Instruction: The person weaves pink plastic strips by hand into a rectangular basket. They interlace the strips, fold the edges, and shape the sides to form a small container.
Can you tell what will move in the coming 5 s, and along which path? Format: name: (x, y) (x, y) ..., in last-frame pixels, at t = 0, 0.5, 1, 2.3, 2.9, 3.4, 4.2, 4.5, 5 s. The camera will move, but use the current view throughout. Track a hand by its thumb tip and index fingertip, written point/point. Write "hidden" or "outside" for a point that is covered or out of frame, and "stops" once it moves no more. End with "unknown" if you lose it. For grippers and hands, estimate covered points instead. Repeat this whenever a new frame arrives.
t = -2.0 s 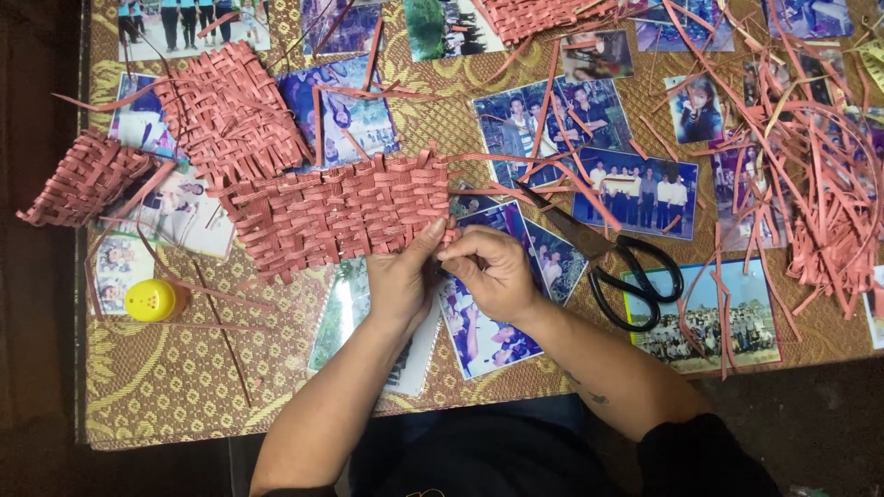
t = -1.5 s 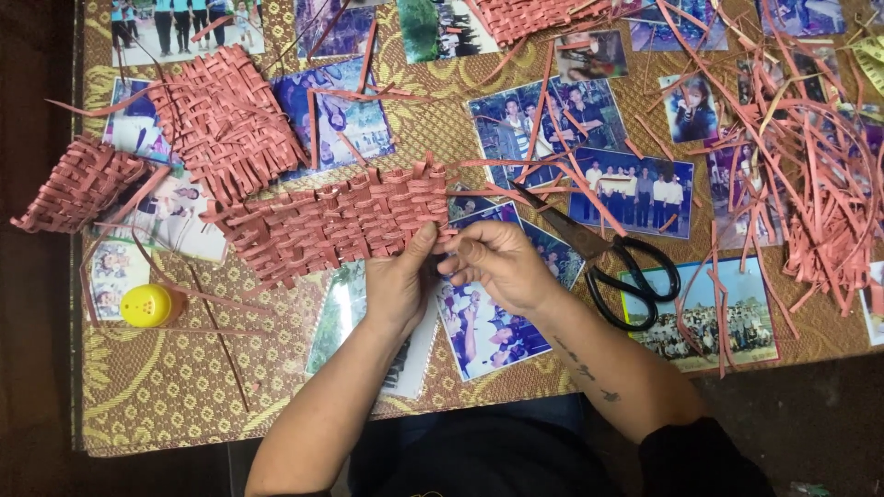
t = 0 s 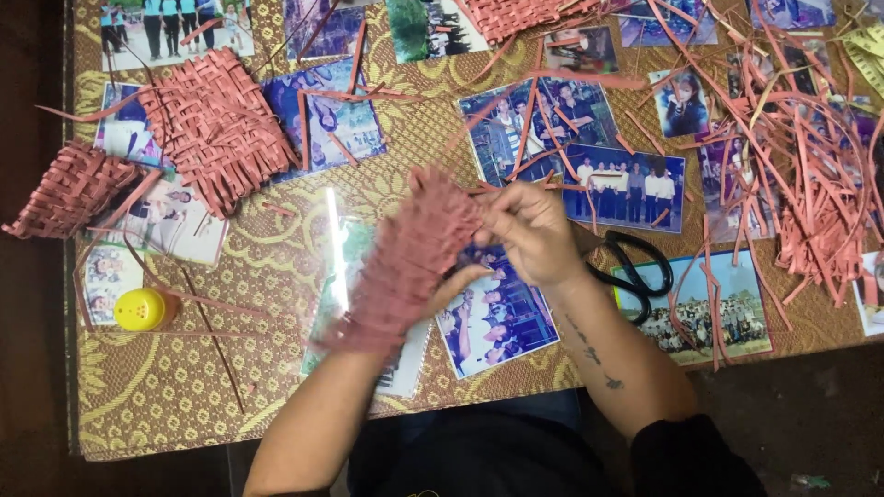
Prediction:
pink woven rectangular panel: (405, 262) (452, 291) (468, 302) (472, 295) (463, 306) (461, 298) (453, 308) stops
left hand: (495, 265)/(460, 192) (453, 246)/(420, 192) (458, 252)/(459, 240) (452, 239)/(453, 237) (453, 251)/(456, 250) (446, 245)/(451, 241) (444, 250)/(448, 249) stops
right hand: (486, 211)/(495, 213) (475, 232)/(472, 233) (464, 234)/(458, 233) (468, 229)/(468, 227) (458, 242)/(458, 240) (475, 230)/(466, 224) (465, 236)/(457, 229) (462, 234)/(455, 231) (461, 245)/(460, 239)

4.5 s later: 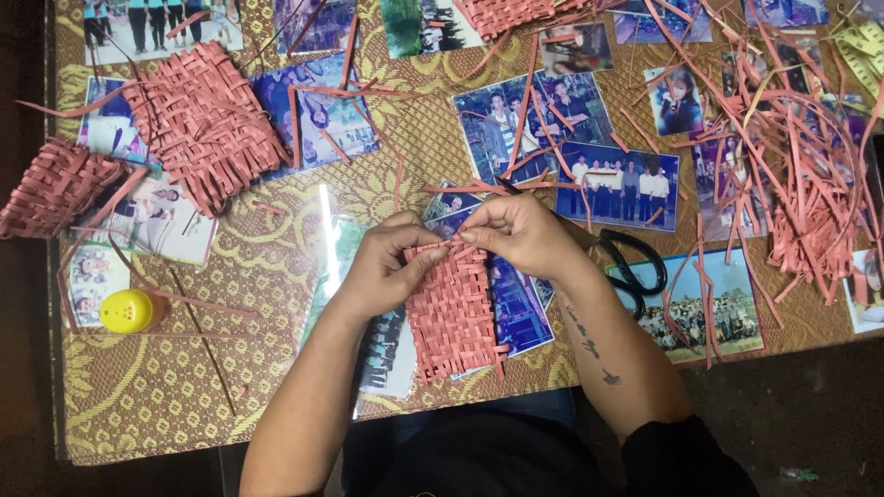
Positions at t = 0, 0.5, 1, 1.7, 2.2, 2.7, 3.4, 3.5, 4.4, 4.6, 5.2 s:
pink woven rectangular panel: (450, 306) (449, 311) (433, 256) (492, 165) (356, 131) (368, 123) (420, 130) (424, 130) (384, 117) (382, 121) (376, 120)
left hand: (444, 249)/(446, 249) (448, 252)/(449, 250) (400, 216)/(354, 184) (420, 246)/(420, 238) (383, 198)/(388, 202) (379, 196)/(390, 195) (414, 214)/(425, 212) (416, 216)/(427, 210) (409, 206)/(393, 179) (406, 210)/(386, 181) (424, 208)/(401, 181)
right hand: (461, 233)/(454, 230) (460, 245)/(459, 239) (472, 205)/(472, 205) (588, 185)/(581, 169) (462, 217)/(467, 204) (426, 253)/(411, 250) (433, 247)/(429, 243) (437, 241)/(432, 229) (428, 263)/(417, 255) (457, 231)/(437, 216) (454, 233)/(433, 228)

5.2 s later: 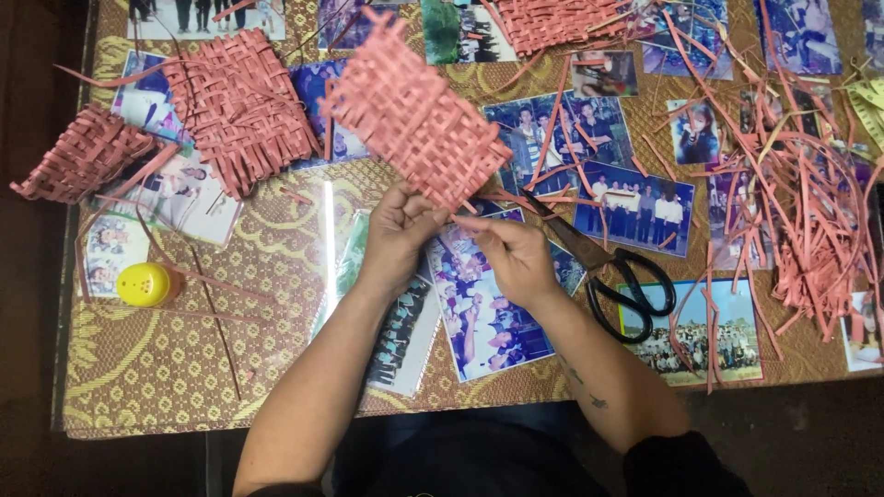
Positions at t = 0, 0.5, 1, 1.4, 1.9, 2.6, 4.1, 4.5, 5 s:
pink woven rectangular panel: (414, 117) (423, 122) (416, 117) (407, 132) (429, 139) (436, 142) (420, 173) (398, 160) (422, 188)
left hand: (450, 208)/(430, 180) (446, 215)/(437, 191) (439, 214)/(433, 197) (436, 210)/(429, 214) (427, 200)/(445, 213) (438, 207)/(450, 219) (441, 205)/(441, 237) (418, 184)/(433, 199) (395, 207)/(411, 186)
right hand: (481, 234)/(459, 228) (498, 227)/(488, 216) (474, 219)/(462, 222) (473, 219)/(481, 243) (469, 223)/(481, 250) (471, 229)/(477, 248) (475, 224)/(484, 228) (548, 206)/(546, 218) (665, 206)/(577, 186)

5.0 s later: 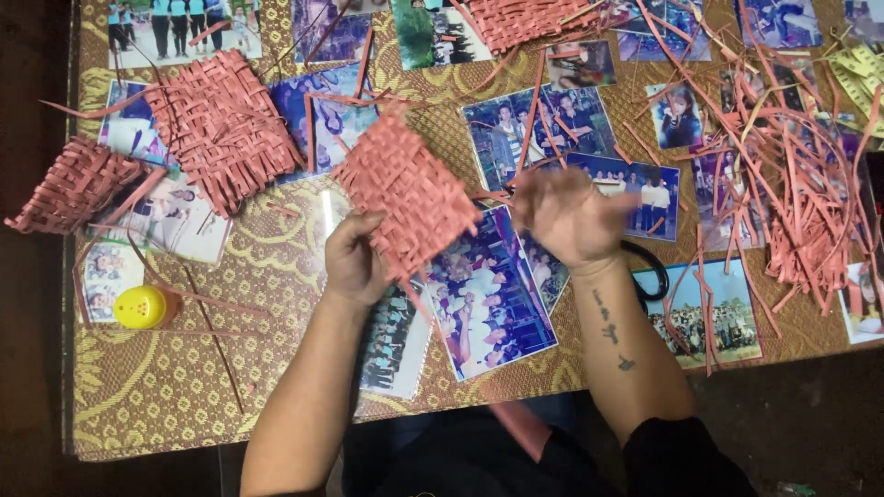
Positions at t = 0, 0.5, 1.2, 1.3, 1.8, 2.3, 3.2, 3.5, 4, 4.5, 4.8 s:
pink woven rectangular panel: (405, 193) (476, 165) (452, 208) (440, 200) (449, 259) (457, 214) (440, 224) (439, 228) (453, 235) (458, 235) (446, 236)
left hand: (380, 215)/(394, 192) (421, 205)/(397, 159) (446, 250)/(428, 201) (439, 245)/(419, 217) (405, 297)/(432, 250) (428, 221)/(434, 183) (430, 233)/(432, 183) (409, 245)/(435, 193) (425, 262)/(437, 203) (439, 277)/(436, 210) (443, 264)/(428, 210)
right hand: (640, 195)/(552, 181) (466, 229)/(480, 206) (446, 276)/(455, 247) (459, 314)/(447, 241) (470, 247)/(466, 224) (469, 215)/(476, 217) (479, 261)/(454, 199) (450, 271)/(442, 194) (445, 261)/(458, 202) (449, 249)/(463, 196) (442, 256)/(460, 200)

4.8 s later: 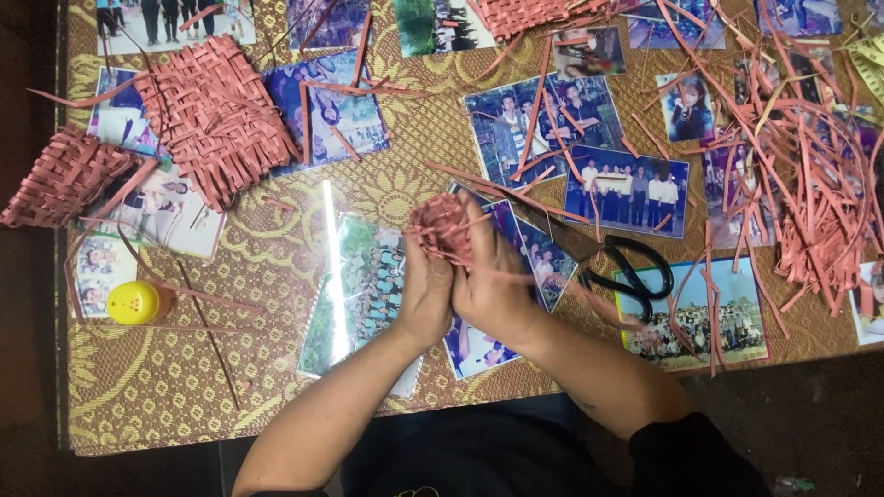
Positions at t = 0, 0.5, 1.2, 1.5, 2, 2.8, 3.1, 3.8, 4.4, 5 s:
pink woven rectangular panel: (445, 232) (435, 246) (455, 220) (432, 223) (435, 216) (447, 208) (443, 214) (439, 200) (396, 209) (419, 206)
left hand: (442, 261)/(427, 204) (446, 260)/(423, 209) (465, 252)/(439, 183) (466, 239)/(453, 198) (461, 225)/(449, 185) (414, 226)/(422, 155) (448, 258)/(428, 174) (305, 224)/(364, 155) (381, 191)/(368, 169) (353, 216)/(387, 165)
right hand: (441, 253)/(459, 195) (444, 314)/(445, 203) (424, 279)/(453, 179) (441, 286)/(453, 190) (436, 271)/(456, 173) (464, 244)/(445, 193) (455, 268)/(443, 210) (495, 198)/(482, 149) (437, 260)/(440, 213) (451, 232)/(448, 189)

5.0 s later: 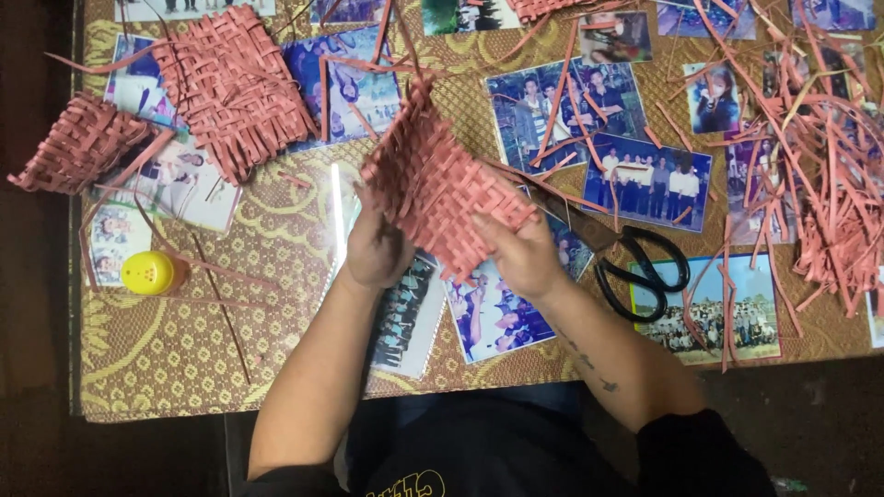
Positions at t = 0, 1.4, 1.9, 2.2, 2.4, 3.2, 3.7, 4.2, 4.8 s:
pink woven rectangular panel: (439, 186) (494, 233) (441, 167) (392, 114) (390, 108) (380, 97) (386, 103) (400, 109) (410, 180)
left hand: (372, 194)/(409, 143) (447, 171)/(482, 191) (443, 186)/(442, 180) (407, 184)/(408, 165) (414, 188)/(413, 169) (422, 180)/(408, 144) (425, 191)/(414, 164) (440, 196)/(428, 164) (461, 283)/(458, 234)
right hand: (470, 214)/(469, 171) (530, 185)/(548, 167) (468, 221)/(461, 213) (437, 258)/(433, 259) (451, 300)/(450, 289) (476, 209)/(475, 216) (473, 202)/(472, 213) (480, 198)/(478, 211) (503, 190)/(499, 190)

